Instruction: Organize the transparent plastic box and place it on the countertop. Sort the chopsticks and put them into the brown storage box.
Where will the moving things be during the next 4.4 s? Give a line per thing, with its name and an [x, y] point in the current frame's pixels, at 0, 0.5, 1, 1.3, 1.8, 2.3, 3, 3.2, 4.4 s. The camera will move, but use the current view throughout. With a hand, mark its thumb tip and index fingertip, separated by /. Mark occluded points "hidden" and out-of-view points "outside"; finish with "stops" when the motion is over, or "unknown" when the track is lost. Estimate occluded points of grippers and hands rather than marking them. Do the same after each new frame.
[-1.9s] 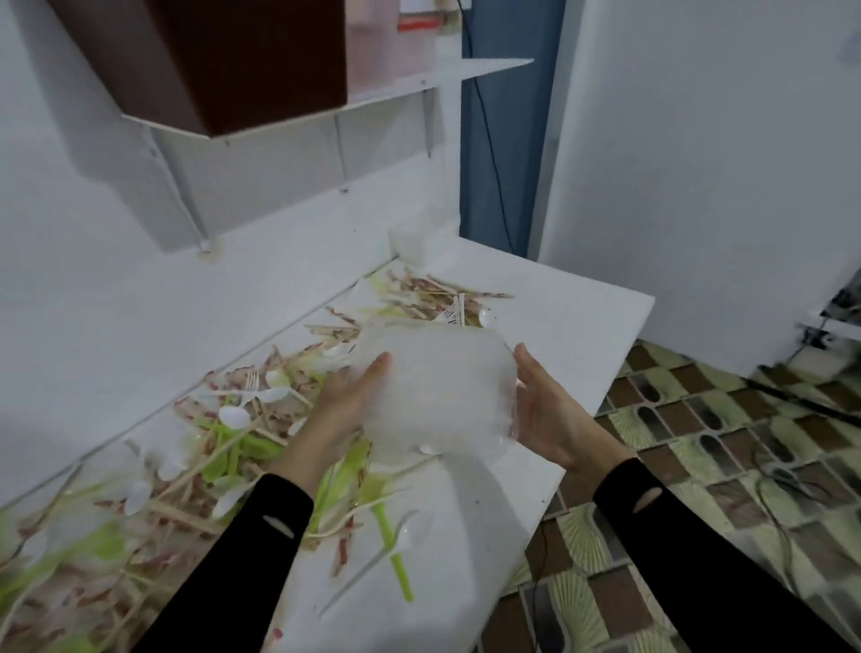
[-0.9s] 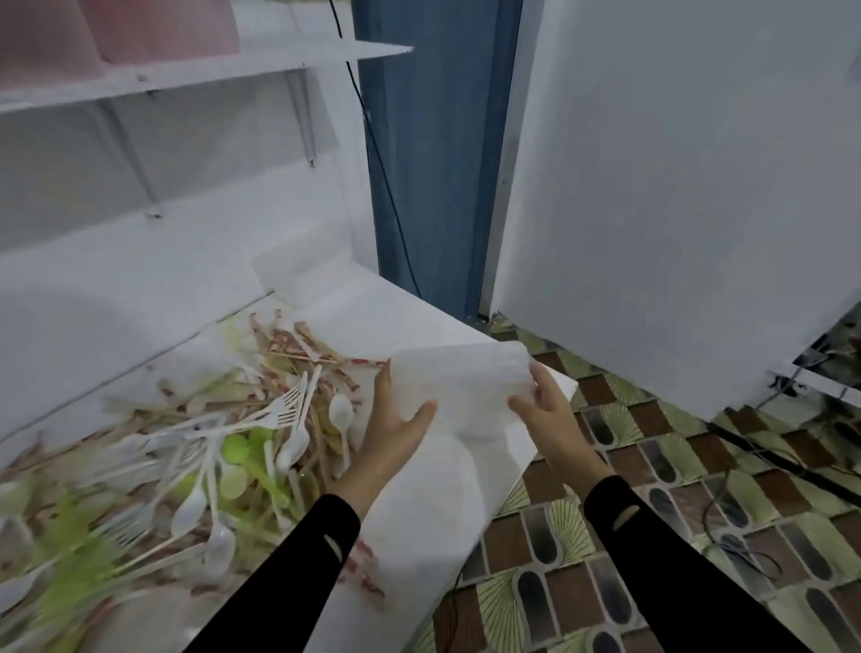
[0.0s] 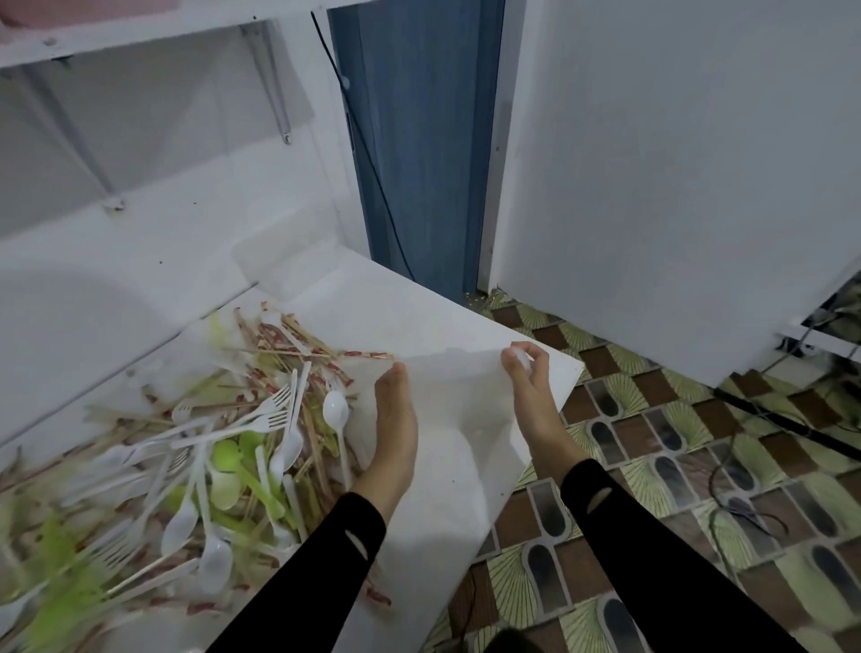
transparent plastic box: [460, 393] [438, 343] [336, 273] [298, 248] [283, 237] [283, 244] [285, 248] [289, 250] hidden
left hand: [403, 359]/[400, 354] [383, 362]/[377, 334] [279, 273]/[274, 255] [270, 242]/[272, 252] [249, 241]/[256, 245] [243, 242]/[245, 249] [250, 240]/[245, 258] [257, 259]/[262, 266] unknown
right hand: [508, 348]/[508, 344] [484, 336]/[482, 305] [388, 245]/[384, 231] [345, 216]/[334, 205] [326, 205]/[322, 208] [323, 206]/[323, 204] [322, 206]/[324, 213] [329, 207]/[332, 226] unknown

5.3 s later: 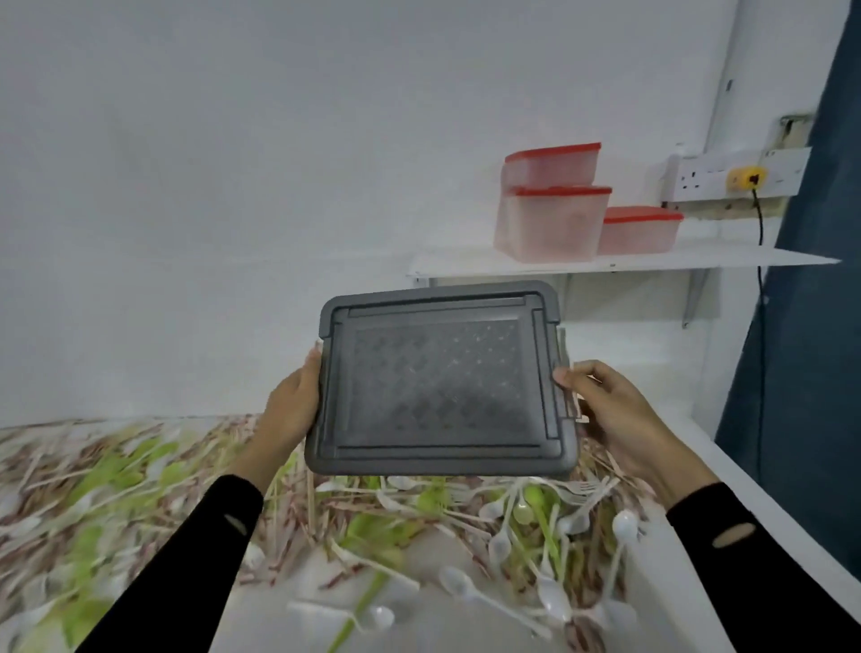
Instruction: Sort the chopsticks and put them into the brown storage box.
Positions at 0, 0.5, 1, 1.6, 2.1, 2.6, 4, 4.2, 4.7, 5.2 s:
brown storage box: [441, 397] [491, 426] [500, 398] [737, 461] [817, 566] [818, 581] outside stops
gray box lid: [441, 380] [497, 408] [662, 382] [792, 623] [692, 469] stops
bundle of wrapped chopsticks: hidden hidden hidden hidden hidden hidden hidden hidden [542, 420] [562, 419]
bundle of wrapped chopsticks: hidden hidden hidden hidden hidden hidden hidden hidden [629, 468] [632, 439]
left hand: [316, 347]/[338, 382] [388, 388]/[401, 420] [435, 369]/[438, 389] [695, 470]/[716, 472] [730, 558]/[772, 602] [678, 535]/[691, 543] [598, 459]/[576, 465] [583, 468]/[572, 471] [551, 419]/[553, 434] [578, 425]/[580, 428]
right hand: [553, 369]/[561, 381] [575, 451]/[559, 481] [771, 432]/[754, 424] outside outside outside [617, 472]/[621, 466] [619, 462]/[619, 458] [630, 479]/[655, 471] [627, 438]/[621, 450]

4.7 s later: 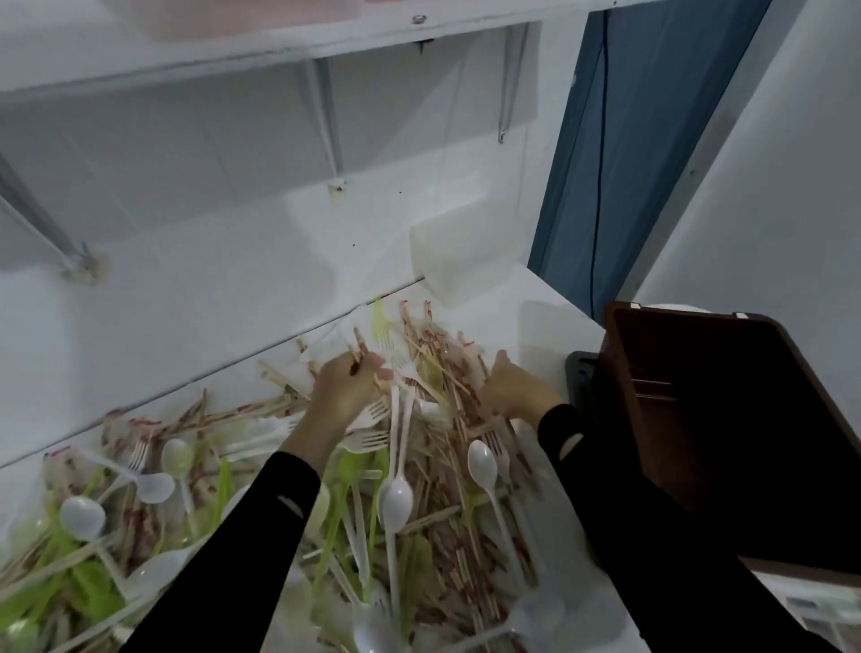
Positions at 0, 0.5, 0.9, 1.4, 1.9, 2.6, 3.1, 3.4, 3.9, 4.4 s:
bundle of wrapped chopsticks: [361, 357] [390, 354] [438, 362] [383, 345] [422, 339] [407, 350] [388, 335] [345, 278] [391, 349] [413, 353]
bundle of wrapped chopsticks: [484, 370] [484, 339] [483, 358] [460, 353] [508, 303] [460, 302] [495, 266] [468, 317] [453, 353] [462, 352]
left hand: [373, 351]/[383, 371] [416, 357]/[419, 357] [456, 371]/[436, 367] [397, 347]/[382, 364] [427, 355]/[407, 341] [410, 369]/[398, 369] [397, 336]/[396, 352] [359, 282]/[373, 287] [404, 355]/[395, 362] [411, 378]/[403, 380]
right hand: [491, 390]/[510, 359] [480, 343]/[473, 356] [453, 368]/[474, 382] [450, 368]/[467, 382] [500, 307]/[493, 320] [446, 303]/[457, 335] [482, 258]/[468, 270] [461, 329]/[461, 342] [450, 388]/[459, 384] [449, 373]/[465, 379]

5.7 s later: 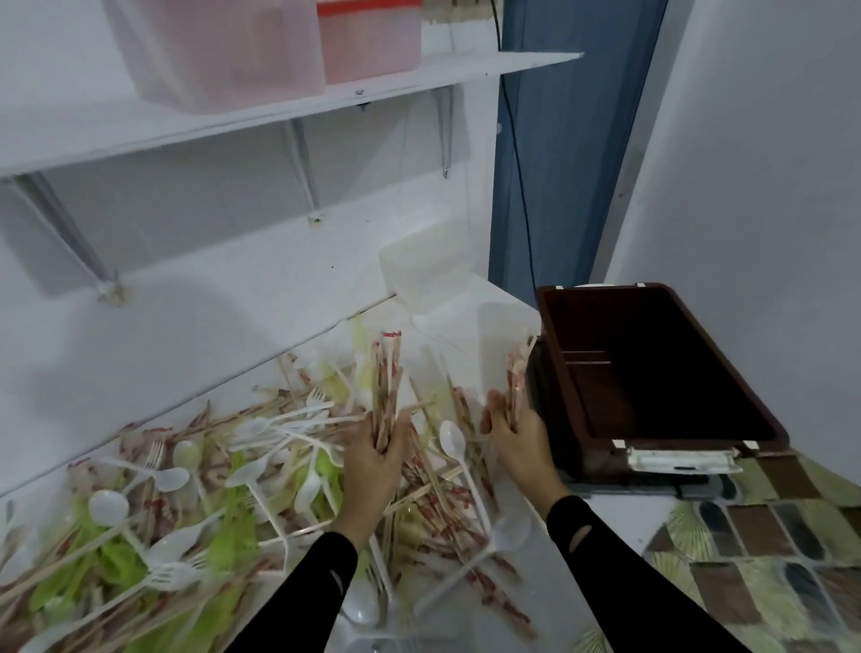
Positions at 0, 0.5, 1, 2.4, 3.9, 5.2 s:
bundle of wrapped chopsticks: [385, 404] [404, 395] [366, 349] [336, 330] [607, 360] [600, 369]
bundle of wrapped chopsticks: [515, 397] [469, 415] [480, 415] [473, 401] [644, 364] [638, 371]
left hand: [411, 418]/[406, 403] [399, 409]/[394, 411] [377, 360]/[357, 377] [349, 335]/[353, 352] [625, 372]/[603, 363] [602, 414]/[605, 381]
right hand: [489, 388]/[486, 425] [465, 429]/[476, 430] [476, 437]/[488, 454] [485, 435]/[490, 426] [629, 382]/[622, 382] [632, 400]/[625, 400]

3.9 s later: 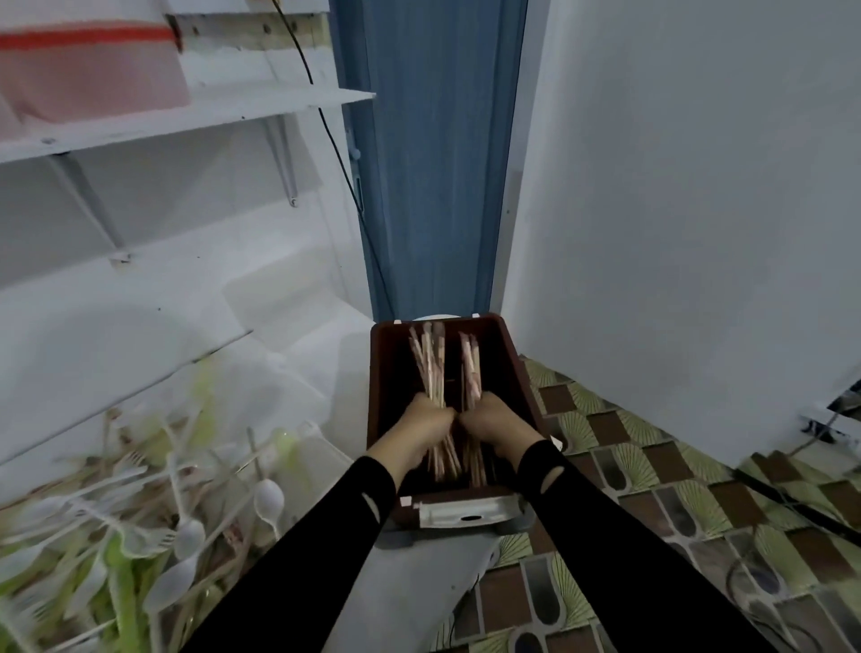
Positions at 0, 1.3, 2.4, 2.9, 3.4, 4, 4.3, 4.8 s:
bundle of wrapped chopsticks: [435, 397] [434, 405] [414, 434] stops
bundle of wrapped chopsticks: [472, 397] [473, 402] [462, 426] stops
bundle of wooden chopsticks: hidden hidden hidden hidden hidden hidden [172, 567] [109, 536]
bundle of red-printed wrapped chopsticks: hidden hidden hidden hidden hidden hidden [263, 550] [267, 519]
left hand: [451, 409]/[440, 397] [435, 451]/[445, 414] [201, 631]/[215, 606] [118, 642]/[131, 622] [213, 559]/[210, 541] [161, 558]/[141, 569] [176, 582]/[165, 558] [113, 550]/[84, 590]
right hand: [455, 418]/[454, 416] [463, 434]/[463, 432] [237, 599]/[231, 608] [277, 607]/[283, 594] [283, 648]/[273, 617] [225, 565]/[266, 543] [266, 560]/[274, 529] [256, 523]/[272, 546]

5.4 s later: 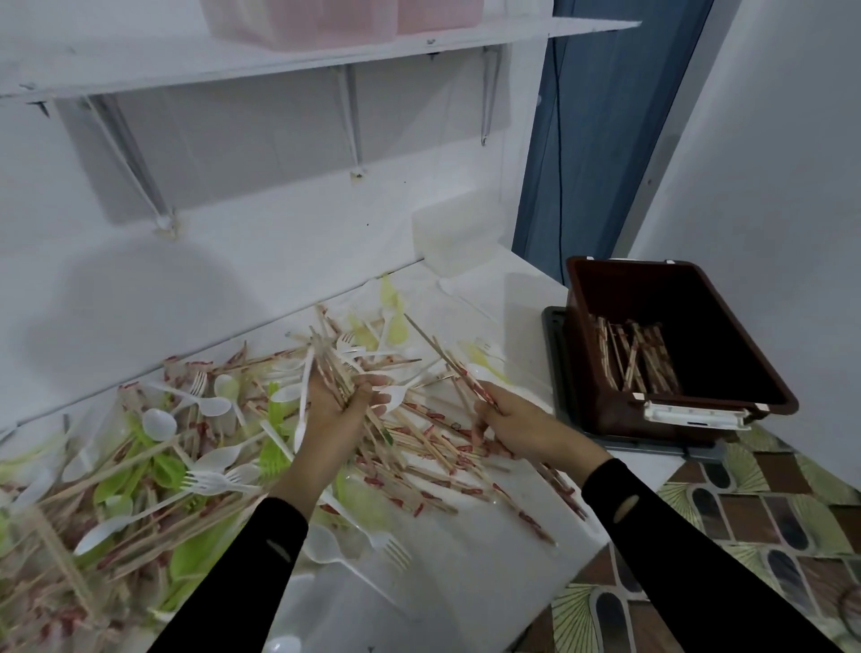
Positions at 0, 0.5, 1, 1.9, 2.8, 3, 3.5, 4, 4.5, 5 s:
bundle of wooden chopsticks: [343, 384] [402, 379] [364, 372] [356, 346] [425, 482] [408, 471] [391, 474] [423, 489] [423, 497] [413, 377]
bundle of red-printed wrapped chopsticks: [487, 401] [456, 416] [471, 370] [470, 381] [466, 434] [443, 427] [420, 433] [458, 428] [439, 439] [508, 409]
left hand: [365, 378]/[334, 339] [410, 384]/[421, 375] [374, 372]/[369, 391] [378, 346]/[392, 357] [401, 496]/[416, 479] [393, 480]/[400, 458] [354, 464]/[382, 455] [407, 495]/[428, 460] [390, 488]/[400, 480] [406, 397]/[403, 392]
right hand: [473, 397]/[459, 390] [454, 421]/[447, 439] [468, 378]/[480, 400] [468, 386]/[466, 391] [450, 459]/[477, 436] [430, 443]/[456, 436] [426, 451]/[438, 441] [457, 451]/[472, 447] [440, 466]/[461, 452] [500, 434]/[512, 441]

